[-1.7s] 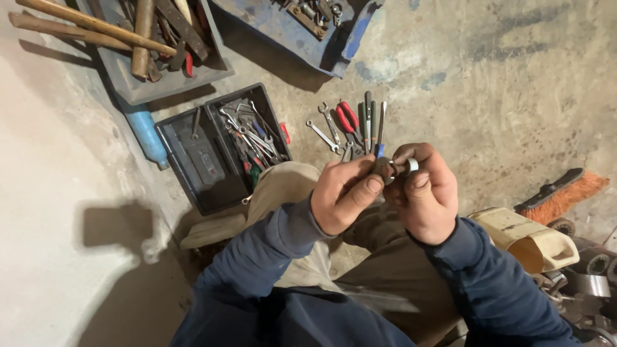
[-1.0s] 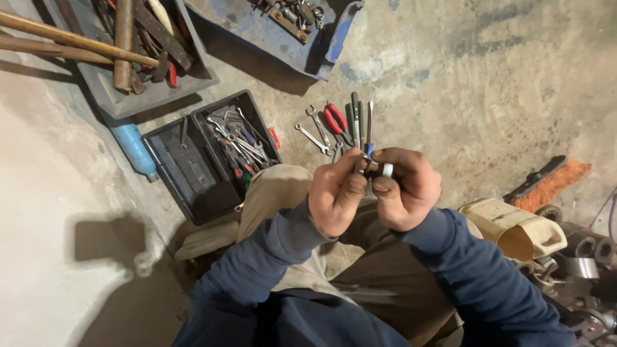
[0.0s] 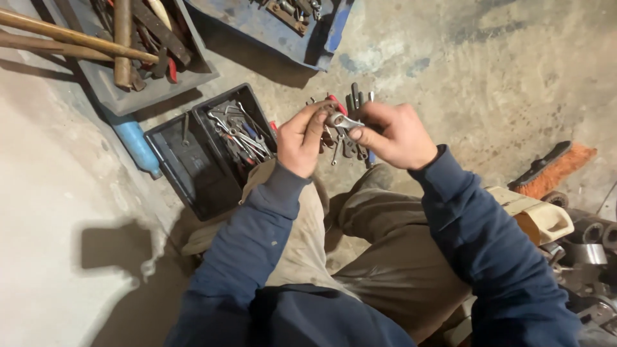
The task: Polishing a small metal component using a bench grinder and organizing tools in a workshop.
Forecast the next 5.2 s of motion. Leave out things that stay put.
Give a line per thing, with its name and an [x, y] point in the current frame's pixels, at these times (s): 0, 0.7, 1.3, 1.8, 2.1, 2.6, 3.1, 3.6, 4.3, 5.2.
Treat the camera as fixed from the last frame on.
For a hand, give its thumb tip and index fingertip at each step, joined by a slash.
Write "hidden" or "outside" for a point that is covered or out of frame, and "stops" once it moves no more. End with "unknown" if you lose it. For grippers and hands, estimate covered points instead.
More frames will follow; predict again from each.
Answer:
silver ratchet wrench: [351, 124] [370, 136] [335, 130] [327, 123] [320, 109] [339, 104] [334, 114] [334, 122] [361, 87] [348, 98]
small dark metal component: [328, 116] [320, 101] [314, 90] [317, 88] [300, 86] [307, 111] [313, 105] [319, 106] [311, 103] [305, 116]
left hand: [326, 114]/[334, 105] [323, 120]/[321, 118] [316, 95]/[312, 83] [319, 92]/[314, 77] [294, 84]/[300, 88] [300, 100]/[306, 107] [310, 100]/[312, 105] [314, 100]/[317, 107] [306, 102]/[313, 105] [298, 107]/[304, 108]
right hand: [351, 134]/[359, 124] [350, 140]/[351, 136] [338, 138]/[329, 133] [320, 145]/[322, 119] [323, 133]/[333, 96] [359, 103]/[350, 96] [328, 113]/[341, 106] [327, 112]/[334, 97] [340, 106]/[340, 94] [340, 108]/[345, 97]

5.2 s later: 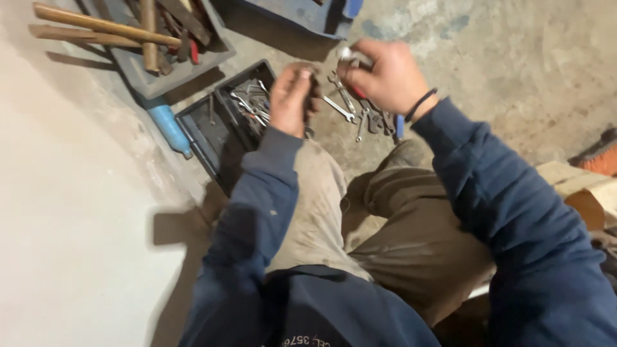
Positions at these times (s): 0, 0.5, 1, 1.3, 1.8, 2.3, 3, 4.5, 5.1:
silver ratchet wrench: [355, 56] [379, 83] [363, 97] [269, 113] [258, 123] hidden hidden hidden hidden
small dark metal component: [314, 82] [236, 85] hidden hidden hidden hidden hidden [336, 133] [329, 130]
left hand: [306, 73]/[313, 73] [241, 90]/[242, 80] [258, 114]/[244, 103] [264, 116]/[277, 112] [264, 134]/[259, 126] [288, 132]/[298, 132] [311, 158]/[316, 156] [335, 144]/[340, 129] [330, 138]/[330, 125]
right hand: [347, 68]/[352, 55] [379, 91]/[385, 91] [353, 106]/[353, 112] [282, 120]/[280, 115] [347, 117]/[354, 112] [308, 140]/[312, 124] [346, 99]/[337, 79] [340, 137]/[349, 126] [338, 134]/[333, 119]

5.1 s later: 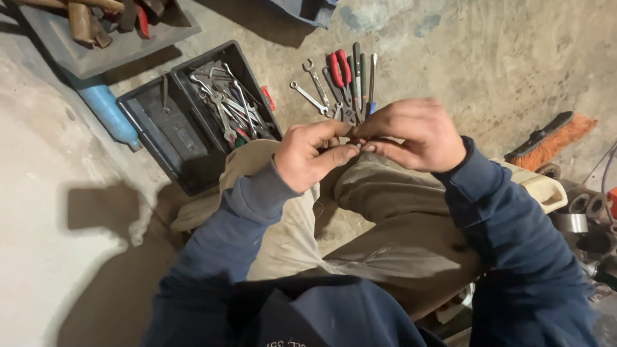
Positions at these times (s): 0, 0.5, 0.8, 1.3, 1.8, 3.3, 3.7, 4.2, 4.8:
small dark metal component: [355, 141] [362, 124] [367, 121] [355, 127] hidden hidden hidden hidden hidden
bunch of red and green pliers and blue screwdriver: [354, 81] [354, 81] [354, 81] [354, 81] [354, 81] [330, 76] [309, 67] [221, 100] [222, 101]
bunch of steel wrenches: [318, 96] [318, 96] [318, 96] [318, 96] [318, 96] [318, 96] [318, 96] [318, 96] [308, 84]
left hand: [353, 149]/[352, 133] [340, 120]/[359, 126] [316, 102]/[346, 114] [347, 128]/[353, 134] [367, 170]/[359, 174] [397, 200]/[381, 202] [392, 198]/[376, 199] [401, 196]/[387, 195] [399, 195]/[382, 195]
right hand: [368, 148]/[365, 131] [421, 122]/[410, 108] [402, 119]/[394, 107] [367, 136]/[363, 121] unknown

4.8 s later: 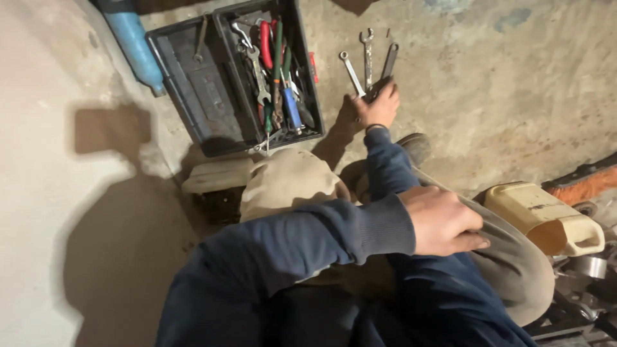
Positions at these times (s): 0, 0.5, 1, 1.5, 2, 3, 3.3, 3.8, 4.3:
bunch of steel wrenches: [371, 72] [359, 74] [354, 67] [348, 64] [289, 66] [255, 67] [255, 67] hidden hidden
left hand: [486, 246]/[457, 237] [485, 244]/[455, 237] [487, 250]/[454, 238] [482, 243]/[452, 230] [474, 228]/[446, 221] [487, 235]/[461, 227] [527, 195]/[525, 198] outside unknown
right hand: [354, 94]/[395, 76] [356, 98]/[374, 88] [353, 94]/[371, 84] [341, 83]/[346, 85] [297, 84]/[303, 79] [356, 57]/[351, 51] [389, 22]/[383, 16] outside unknown

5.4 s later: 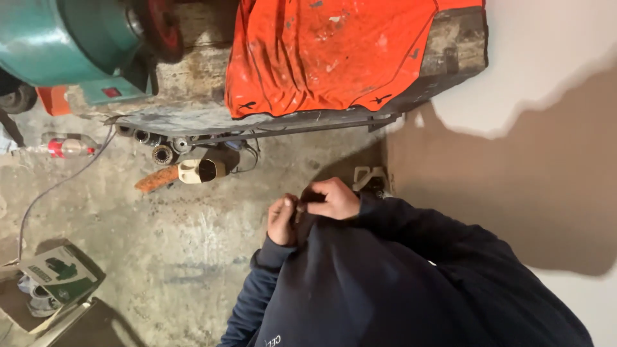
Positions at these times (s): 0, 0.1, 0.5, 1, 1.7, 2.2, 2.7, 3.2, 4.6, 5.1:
small dark metal component: [300, 206] [305, 185] [289, 102] [310, 44] [334, 2] outside outside outside hidden hidden
left hand: [285, 201]/[295, 210] [291, 182]/[301, 191] [286, 101]/[291, 110] [300, 58]/[304, 65] [314, 2]/outside outside outside outside outside unknown
right hand: [305, 209]/[302, 201] [313, 182]/[311, 177] [335, 18]/[335, 24] [313, 36]/[313, 33] [335, 6]/outside outside outside outside outside outside

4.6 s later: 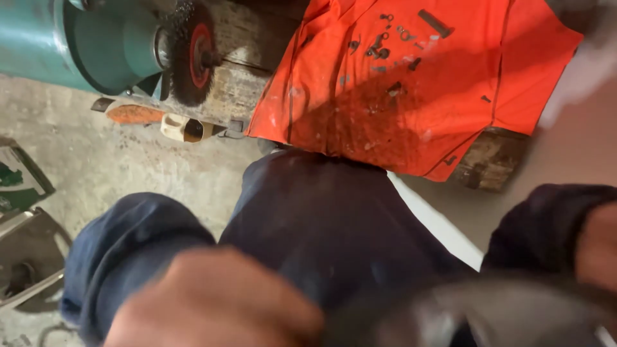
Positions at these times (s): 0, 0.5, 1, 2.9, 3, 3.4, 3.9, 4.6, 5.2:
small dark metal component: hidden hidden hidden hidden hidden hidden hidden [336, 152] [247, 161]
right hand: [519, 149]/[536, 124] [502, 79]/[511, 66] [576, 97]/[589, 84] unknown

